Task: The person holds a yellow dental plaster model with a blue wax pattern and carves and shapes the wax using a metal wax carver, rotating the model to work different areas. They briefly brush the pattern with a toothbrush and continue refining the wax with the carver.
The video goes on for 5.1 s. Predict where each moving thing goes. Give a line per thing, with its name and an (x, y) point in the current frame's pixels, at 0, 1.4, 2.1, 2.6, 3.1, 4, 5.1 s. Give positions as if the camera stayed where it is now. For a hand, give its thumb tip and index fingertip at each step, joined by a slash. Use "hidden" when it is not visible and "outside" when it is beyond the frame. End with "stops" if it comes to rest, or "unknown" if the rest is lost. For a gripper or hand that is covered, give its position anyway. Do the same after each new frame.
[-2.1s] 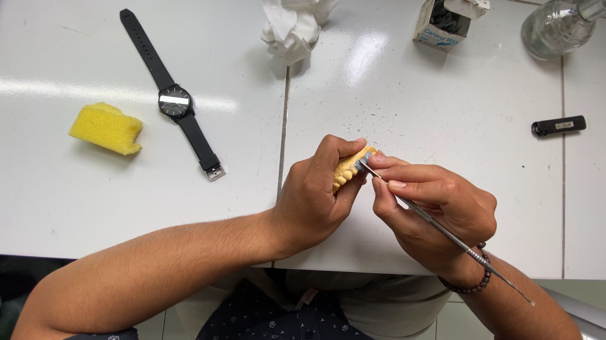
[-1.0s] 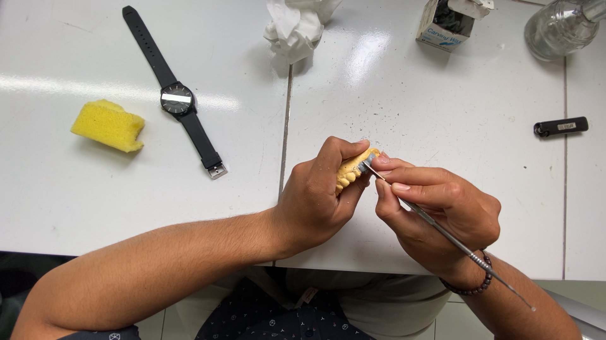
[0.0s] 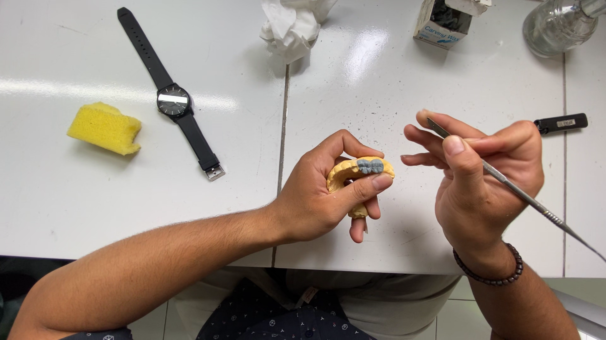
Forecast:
yellow dental model with blue wax: (360, 170) (348, 157) (342, 151) (338, 144) (321, 122) (336, 142) (329, 140)
metal wax carver: (512, 187) (450, 224) (457, 217) (459, 209) (462, 196) (511, 138) (453, 202)
left hand: (379, 182)/(376, 165) (365, 165)/(360, 142) (361, 158)/(351, 127) (353, 152)/(344, 119) (345, 133)/(329, 91) (361, 156)/(358, 141) (351, 145)/(346, 122)
right hand: (458, 136)/(482, 136) (374, 165)/(397, 169) (372, 156)/(397, 162) (369, 147)/(392, 152) (358, 126)/(386, 126) (430, 90)/(447, 99) (367, 140)/(390, 148)

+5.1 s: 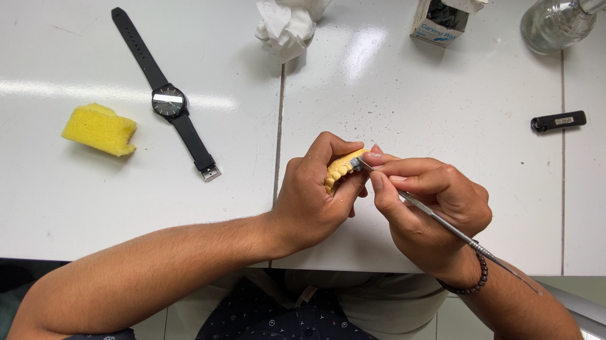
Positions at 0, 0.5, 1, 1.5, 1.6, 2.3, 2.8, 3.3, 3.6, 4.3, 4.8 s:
yellow dental model with blue wax: (345, 166) (337, 156) (327, 145) (339, 156) (354, 170) (341, 160) (340, 156) (339, 152) (338, 152) (347, 156) (355, 132)
metal wax carver: (448, 225) (443, 223) (444, 211) (455, 218) (466, 218) (450, 219) (450, 214) (455, 211) (452, 212) (520, 142) (508, 123)
left hand: (363, 170)/(360, 151) (356, 162)/(354, 141) (349, 154)/(343, 131) (365, 170)/(357, 152) (379, 175)/(372, 163) (362, 165)/(358, 148) (359, 163)/(355, 144) (357, 160)/(354, 140) (358, 159)/(354, 140) (372, 167)/(365, 160) (384, 151)/(376, 137)
right hand: (377, 169)/(397, 178) (369, 162)/(389, 171) (364, 149)/(385, 158) (387, 166)/(406, 175) (405, 165)/(423, 179) (376, 160)/(395, 173) (373, 158)/(392, 169) (376, 153)/(395, 165) (374, 153)/(393, 165) (450, 105)/(433, 91) (501, 78)/(428, 114)

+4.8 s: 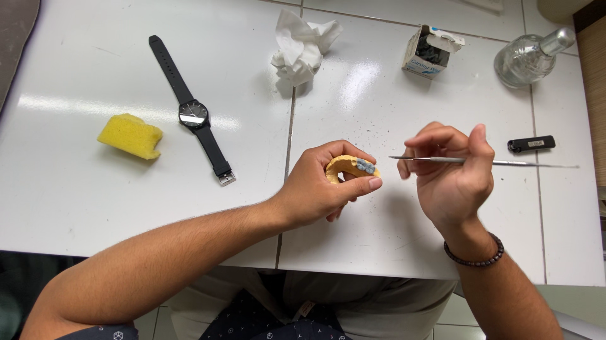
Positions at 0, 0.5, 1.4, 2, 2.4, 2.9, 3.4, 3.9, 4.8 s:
yellow dental model with blue wax: (351, 166) (361, 162) (359, 166) (358, 164) (361, 169) (357, 159) (372, 157) (363, 111) (334, 89)
metal wax carver: (483, 161) (463, 197) (454, 211) (454, 209) (503, 172) (443, 160) (430, 133) stops
left hand: (377, 184)/(370, 171) (387, 174)/(375, 158) (382, 173)/(372, 161) (384, 175)/(373, 162) (386, 199)/(369, 184) (378, 182)/(364, 165) (385, 184)/(380, 160) (381, 138)/(374, 92) (279, 141)/(261, 143)
right hand: (475, 123)/(416, 152) (393, 168)/(402, 164) (386, 171)/(399, 178) (388, 174)/(400, 179) (472, 130)/(451, 128) (414, 133)/(416, 130) (492, 92)/(488, 113) (384, 131)/(383, 100) (345, 90)/(350, 82)

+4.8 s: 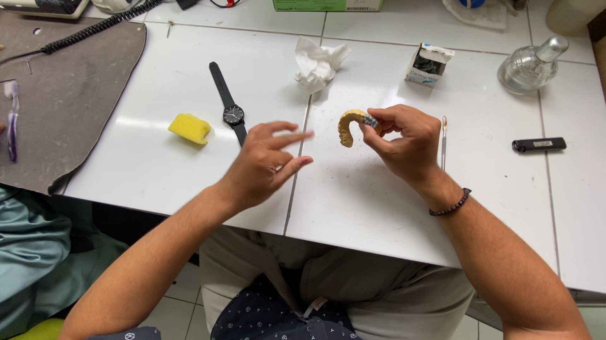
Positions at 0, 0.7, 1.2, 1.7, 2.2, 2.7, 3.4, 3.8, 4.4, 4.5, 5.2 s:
yellow dental model with blue wax: (355, 120) (364, 112) (369, 111) (367, 106) (353, 128) (377, 47) (329, 125) (333, 132) (339, 133) (340, 134) (344, 129)
purple toothbrush: (12, 123) (12, 123) (12, 123) (150, 155) (300, 168) (372, 157) (394, 122) (381, 137) (395, 126) (385, 138) (416, 117)
yellow sponge: (189, 128) (189, 128) (189, 128) (187, 128) (227, 137) stops
left hand: (306, 167)/(290, 169) (268, 127)/(256, 133) (197, 110)/(179, 90) (179, 119)/(180, 104) (333, 138)/(331, 121) (365, 57)/(377, 63) (316, 117)/(334, 120) (322, 122)/(340, 128) (323, 126)/(343, 129) (324, 129)/(344, 126) (329, 125)/(345, 116)
right hand: (365, 121)/(369, 113) (372, 111)/(379, 105) (377, 110)/(383, 104) (377, 108)/(384, 97) (361, 133)/(369, 115) (345, 152)/(332, 144) (385, 139)/(382, 127) (395, 151)/(391, 140) (404, 148)/(402, 139) (402, 153)/(401, 145) (430, 129)/(428, 114)

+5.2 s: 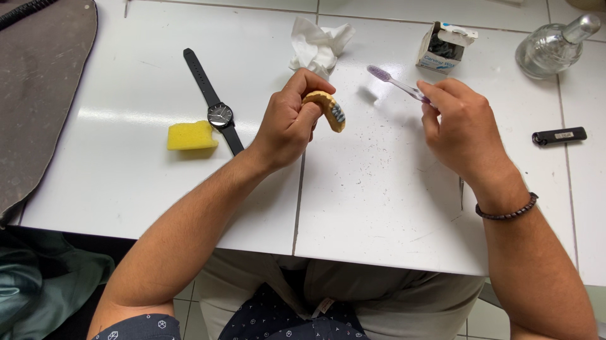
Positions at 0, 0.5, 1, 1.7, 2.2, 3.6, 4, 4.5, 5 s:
yellow dental model with blue wax: (329, 109) (336, 107) (343, 112) (357, 147) (357, 154) (352, 155) (350, 154) (349, 148) (355, 145)
metal wax carver: (461, 185) (469, 160) (556, 121) (462, 148) (457, 180) (455, 184) (456, 183) (504, 138) (496, 137)
left hand: (311, 105)/(329, 94) (321, 110)/(336, 95) (330, 123)/(342, 99) (381, 171)/(359, 134) (377, 171)/(360, 143) (370, 171)/(354, 144) (372, 170)/(354, 141) (373, 170)/(350, 140) (381, 171)/(359, 139)
right hand: (420, 103)/(418, 87) (462, 149)/(484, 133) (544, 107)/(543, 96) (406, 144)/(413, 147) (389, 153)/(403, 164) (384, 159)/(395, 166) (384, 161)/(394, 169) (459, 129)/(425, 119) (495, 105)/(430, 132)

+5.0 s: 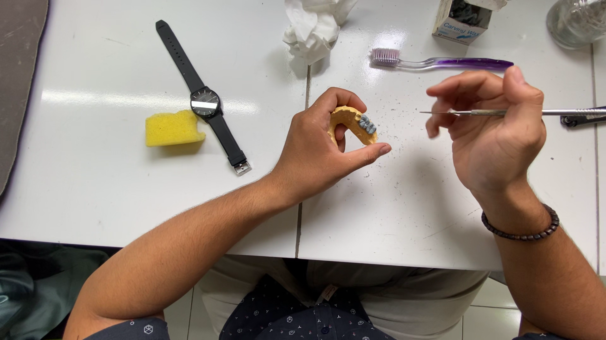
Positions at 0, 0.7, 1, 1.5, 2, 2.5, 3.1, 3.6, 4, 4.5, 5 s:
yellow dental model with blue wax: (355, 123) (352, 122) (352, 122) (356, 135) (357, 141) (358, 145) (356, 142) (361, 133) (353, 131) (354, 121) (352, 127)
metal wax carver: (530, 112) (478, 137) (471, 139) (476, 130) (467, 128) (466, 129) (465, 131) (514, 110) (488, 133) (471, 155) (451, 175)
left hand: (385, 151)/(360, 115) (384, 145)/(355, 112) (385, 145)/(355, 114) (374, 158)/(360, 122) (370, 165)/(360, 130) (369, 169)/(361, 134) (368, 165)/(358, 130) (391, 161)/(374, 127) (384, 149)/(362, 127) (375, 130)/(362, 117) (371, 134)/(362, 120)
right hand: (519, 71)/(440, 104) (410, 112)/(403, 99) (401, 116)/(392, 104) (403, 127)/(410, 129) (401, 128)/(412, 135) (400, 135)/(411, 139) (401, 133)/(411, 140) (478, 97)/(427, 92) (433, 111)/(419, 112) (399, 126)/(408, 121) (383, 135)/(397, 140)

